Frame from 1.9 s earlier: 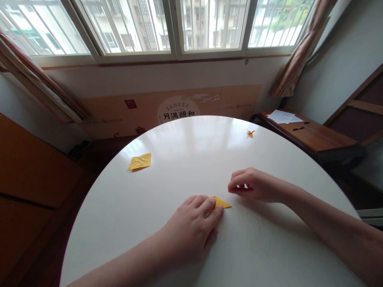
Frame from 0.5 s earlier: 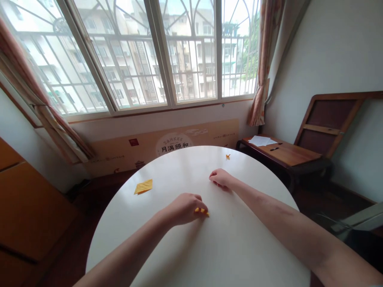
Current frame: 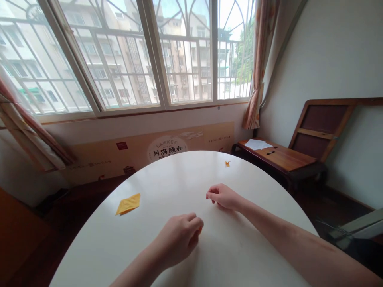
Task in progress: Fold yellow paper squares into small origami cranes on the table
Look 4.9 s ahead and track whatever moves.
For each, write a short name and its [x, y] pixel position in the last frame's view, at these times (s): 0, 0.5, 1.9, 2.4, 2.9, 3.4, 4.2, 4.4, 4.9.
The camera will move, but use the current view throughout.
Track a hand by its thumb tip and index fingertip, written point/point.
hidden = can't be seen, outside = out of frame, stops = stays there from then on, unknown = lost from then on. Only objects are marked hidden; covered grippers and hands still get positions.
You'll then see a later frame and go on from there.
yellow paper folded into a triangle: [199, 227] [194, 212] [198, 227] [197, 226] [197, 228] [197, 229] [202, 237] stops
left hand: [193, 234]/[199, 236] [187, 215]/[186, 210] [187, 228]/[197, 233] [186, 239]/[193, 249] [182, 253]/[194, 248] [185, 263]/[192, 255] [189, 255]/[199, 250] [188, 255]/[199, 250] [188, 254]/[197, 247]
right hand: [208, 196]/[208, 201] [205, 204]/[198, 202] [204, 232]/[203, 238] [202, 230]/[201, 234] [200, 228]/[203, 231] [200, 228]/[204, 231] [207, 238]/[211, 239] [207, 238]/[211, 240] [207, 241]/[207, 248]

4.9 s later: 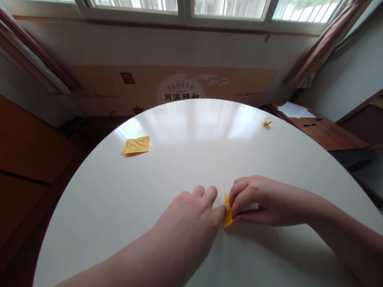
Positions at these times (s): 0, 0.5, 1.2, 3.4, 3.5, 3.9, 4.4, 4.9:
left hand: [206, 224]/[217, 216] [205, 239]/[216, 231] [202, 233]/[213, 233] unknown
right hand: [237, 219]/[236, 226] [231, 213]/[232, 217] [233, 208]/[234, 213] [234, 204]/[244, 203] [234, 204]/[244, 203] [234, 203]/[244, 203] [234, 203]/[243, 203] [233, 202]/[234, 204]

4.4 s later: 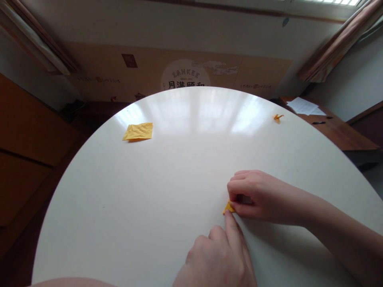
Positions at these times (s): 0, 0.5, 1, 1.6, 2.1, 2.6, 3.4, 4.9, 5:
yellow paper folded into a triangle: [229, 207] [232, 208] [230, 206] [238, 206] [237, 207] [237, 204] [237, 206] [252, 208] [253, 208]
right hand: [237, 204]/[249, 205] [237, 203]/[239, 206] [237, 212]/[233, 215] [248, 212]/[232, 214] [255, 210]/[238, 208] [253, 214]/[244, 215] [254, 220]/[246, 218] [248, 202]/[246, 208] [251, 200]/[250, 204]

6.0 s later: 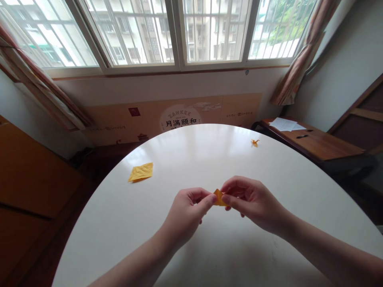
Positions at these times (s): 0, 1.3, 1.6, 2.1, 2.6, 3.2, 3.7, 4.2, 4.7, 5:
yellow paper folded into a triangle: [220, 199] [214, 199] [214, 199] [215, 203] [216, 209] [216, 203] [215, 200] stops
left hand: [218, 195]/[218, 207] [215, 193]/[216, 199] [214, 194]/[216, 198] [212, 201]/[209, 202] [213, 211]/[215, 211] [208, 207]/[215, 207] [211, 202]/[215, 203] [210, 202]/[217, 201] [210, 202]/[215, 200] [209, 199]/[215, 204]
right hand: [221, 201]/[221, 196] [224, 207]/[219, 209] [222, 208]/[219, 207] [221, 208]/[219, 204] [224, 206]/[220, 210] [222, 206]/[222, 213] [224, 202]/[222, 211] [225, 202]/[224, 211] stops

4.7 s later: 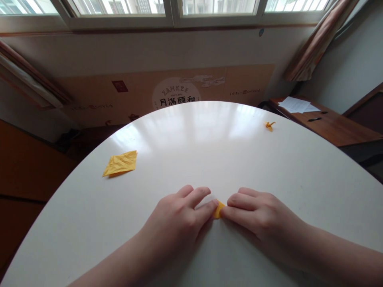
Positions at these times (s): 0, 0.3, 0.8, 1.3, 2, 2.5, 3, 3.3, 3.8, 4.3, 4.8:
left hand: [210, 212]/[216, 207] [209, 210]/[217, 214] [209, 210]/[217, 212] [204, 211]/[216, 208] [202, 216]/[217, 205] [201, 219]/[218, 206] [201, 219]/[217, 209] [201, 218]/[217, 208] [197, 188]/[202, 185] [189, 178]/[192, 177] [194, 175]/[195, 178]
right hand: [232, 213]/[234, 227] [232, 210]/[233, 226] [233, 211]/[232, 225] [234, 212]/[234, 227] [231, 212]/[232, 225] [232, 209]/[229, 216] [239, 220]/[242, 232] [247, 211]/[246, 221] [236, 205]/[230, 198] [226, 218]/[212, 185] [227, 204]/[214, 194]

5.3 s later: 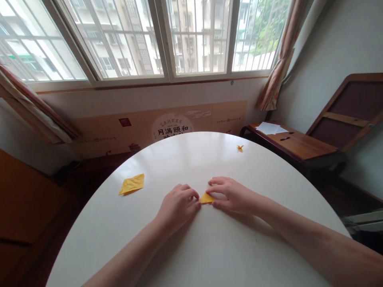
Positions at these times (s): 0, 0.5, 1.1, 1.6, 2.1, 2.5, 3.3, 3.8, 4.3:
yellow paper folded into a triangle: [206, 199] [204, 198] [205, 199] [205, 202] [206, 206] [205, 209] [213, 192] [203, 208] [202, 209]
right hand: [214, 204]/[206, 198] [210, 203]/[207, 206] [210, 202]/[202, 196] [210, 199]/[207, 200] [208, 202]/[205, 204] [206, 206]/[203, 208] [214, 188]/[215, 190] [204, 205]/[204, 206] [204, 208]/[204, 207]

